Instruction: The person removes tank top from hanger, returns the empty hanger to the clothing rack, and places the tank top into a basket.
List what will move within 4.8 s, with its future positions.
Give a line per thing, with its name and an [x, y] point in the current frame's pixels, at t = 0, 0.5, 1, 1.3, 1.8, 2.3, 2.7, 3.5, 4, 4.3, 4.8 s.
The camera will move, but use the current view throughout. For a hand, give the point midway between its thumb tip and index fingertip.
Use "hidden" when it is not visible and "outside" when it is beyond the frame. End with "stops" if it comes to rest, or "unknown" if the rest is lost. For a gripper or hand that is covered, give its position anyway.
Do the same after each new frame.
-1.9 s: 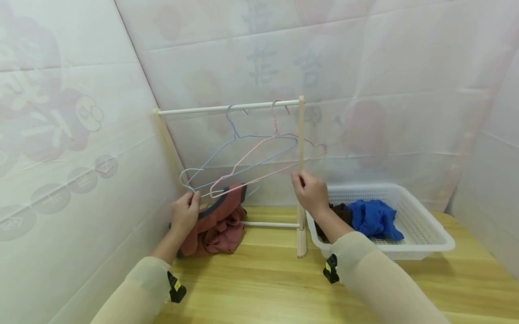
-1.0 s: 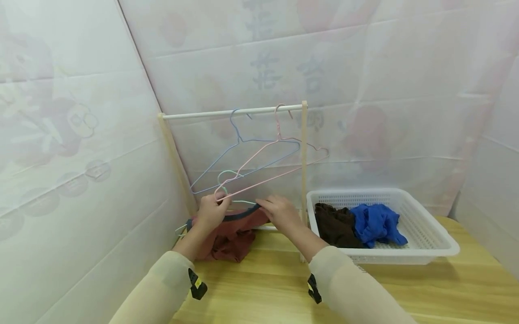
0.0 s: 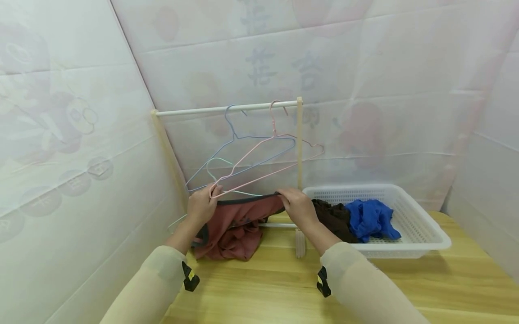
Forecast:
red tank top with gray trim: [233, 226] [234, 226] [235, 227] [236, 227] [237, 231] [239, 234] [238, 237] [244, 239] [248, 233] [250, 231] [248, 234]
mint green hanger: [217, 201] [220, 200] [221, 200] [224, 196] [231, 195] [239, 193] [244, 193] [254, 194] stops
left hand: [219, 194] [216, 189] [217, 189] [215, 186] [226, 185] [235, 181] [241, 183] [253, 185] [255, 183] [256, 182] [253, 180]
right hand: [281, 195] [284, 193] [288, 197] [288, 201] [277, 203] [260, 213] [243, 211] [235, 226] [230, 237] [228, 251] [239, 267]

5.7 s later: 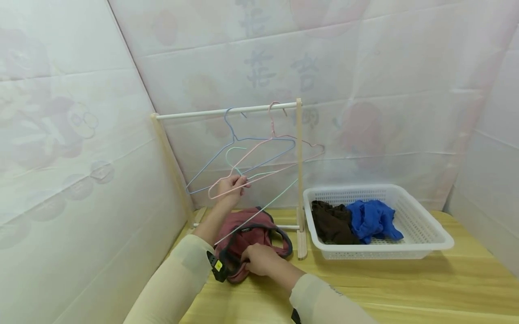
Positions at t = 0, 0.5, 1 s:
mint green hanger: [251, 195] [236, 185] [237, 161]
left hand: [249, 181] [237, 175] [234, 146]
right hand: [245, 271] [256, 273] [257, 273]

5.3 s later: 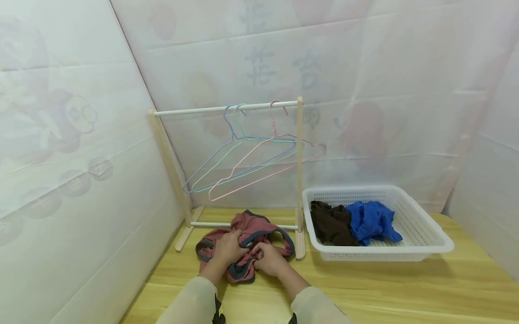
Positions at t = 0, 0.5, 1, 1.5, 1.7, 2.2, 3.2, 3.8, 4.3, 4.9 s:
red tank top with gray trim: [247, 244] [249, 245] [249, 239] [258, 229] [264, 221] [261, 226] [264, 220] [264, 215] [266, 217] [291, 217]
left hand: [249, 243] [251, 242] [248, 229] unknown
right hand: [256, 264] [255, 260] [244, 255] [244, 249] [245, 243] [249, 228] [272, 212] [273, 216] [272, 222] [297, 218]

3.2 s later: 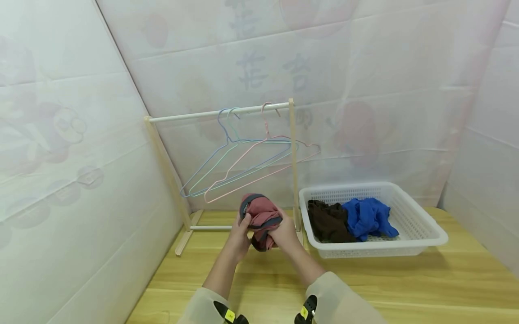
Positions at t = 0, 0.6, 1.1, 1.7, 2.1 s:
red tank top with gray trim: [261, 221] [260, 215] [263, 217] [287, 216] [323, 205]
left hand: [255, 210] [263, 206] [268, 212] [293, 205] [317, 204]
right hand: [268, 212] [269, 216] [268, 222] [292, 217] [327, 208]

